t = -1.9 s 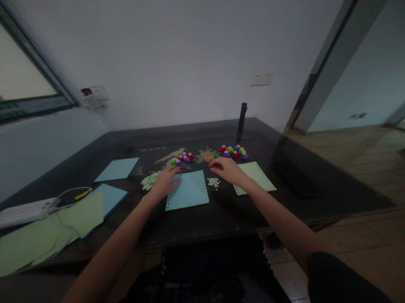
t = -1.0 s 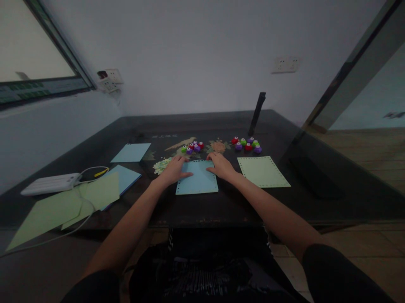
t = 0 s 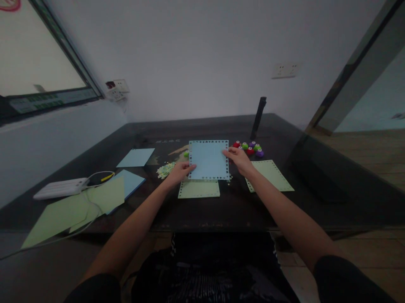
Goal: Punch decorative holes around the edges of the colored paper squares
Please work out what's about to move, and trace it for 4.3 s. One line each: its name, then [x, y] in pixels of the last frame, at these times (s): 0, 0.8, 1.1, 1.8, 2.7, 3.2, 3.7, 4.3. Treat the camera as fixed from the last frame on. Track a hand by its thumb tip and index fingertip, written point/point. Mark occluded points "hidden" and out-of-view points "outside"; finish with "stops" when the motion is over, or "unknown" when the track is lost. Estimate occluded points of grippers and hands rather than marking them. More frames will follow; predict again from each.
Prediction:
blue punched paper square: [209, 160] [208, 148] [208, 148] [213, 147] [226, 141] [230, 143] [233, 138] [239, 140]
purple craft punch: hidden hidden hidden hidden [191, 153] [195, 157] [207, 157] [223, 167]
right hand: [222, 153]/[222, 154] [214, 164]/[215, 165] [215, 165]/[217, 166] [218, 161]/[218, 162] [228, 158]/[229, 158] [231, 158]/[230, 160] [235, 154]/[231, 156] [235, 159]/[234, 159]

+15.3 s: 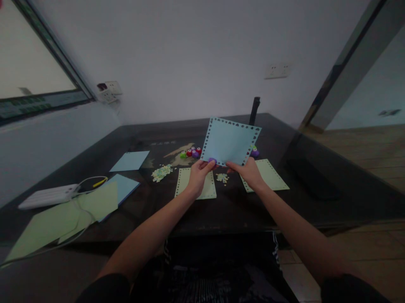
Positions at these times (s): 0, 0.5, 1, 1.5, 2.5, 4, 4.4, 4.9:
blue punched paper square: [229, 142] [229, 142] [231, 141] [246, 130] [242, 132] [267, 134] [294, 143] [295, 141]
purple craft punch: [213, 161] [213, 161] [216, 162] [220, 169] [217, 168] [222, 158] [230, 150] [236, 150]
left hand: [215, 162]/[214, 160] [215, 162]/[214, 159] [217, 162]/[217, 162] [224, 168]/[224, 168] [216, 160]/[226, 167] [225, 163]/[223, 159] [232, 153]/[230, 152] [236, 156]/[232, 152]
right hand: [227, 163]/[229, 167] [227, 163]/[230, 168] [229, 162]/[230, 164] [239, 154]/[240, 156] [237, 154]/[239, 156] [261, 154]/[261, 157] [285, 161]/[287, 163] [288, 161]/[291, 164]

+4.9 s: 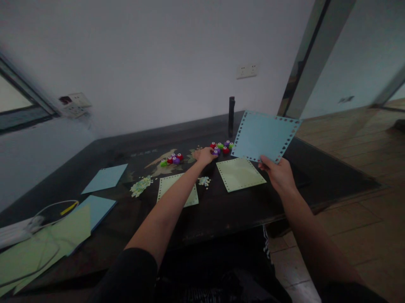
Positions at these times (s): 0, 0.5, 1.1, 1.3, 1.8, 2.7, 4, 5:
blue punched paper square: [264, 137] [260, 139] [251, 143] [240, 150] [241, 161] [240, 172] stops
right hand: [260, 157]/[264, 159] [258, 158]/[262, 159] [255, 160]/[259, 160] [248, 165]/[252, 162] [256, 160]/[258, 158] [253, 166]/[250, 159] [251, 167]/[249, 164] [186, 181]/[188, 174]

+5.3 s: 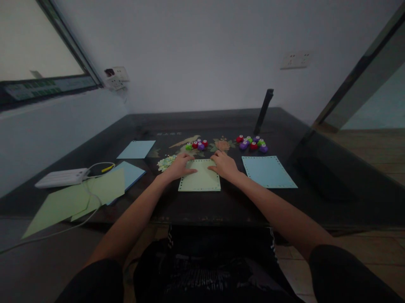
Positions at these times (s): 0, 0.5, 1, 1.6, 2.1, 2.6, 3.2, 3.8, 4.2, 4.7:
green punched paper square: [200, 174] [199, 173] [205, 160] [185, 137] [176, 134] [182, 136] [217, 134] [212, 134] stops
red craft punch: [205, 143] [205, 143] hidden hidden [205, 143] [211, 140] [235, 153] [231, 156] stops
left hand: [197, 170]/[196, 160] [193, 165]/[192, 157] [198, 168]/[201, 162] [187, 151]/[189, 150] [186, 151]/[186, 145] [191, 153]/[190, 149] [224, 153]/[223, 150] [220, 154]/[218, 155] stops
right hand: [210, 168]/[211, 161] [213, 160]/[212, 158] [220, 146]/[221, 144] [219, 142]/[217, 146] [204, 141]/[208, 143] [209, 137]/[208, 142] [234, 154]/[233, 146] [230, 158]/[229, 151] stops

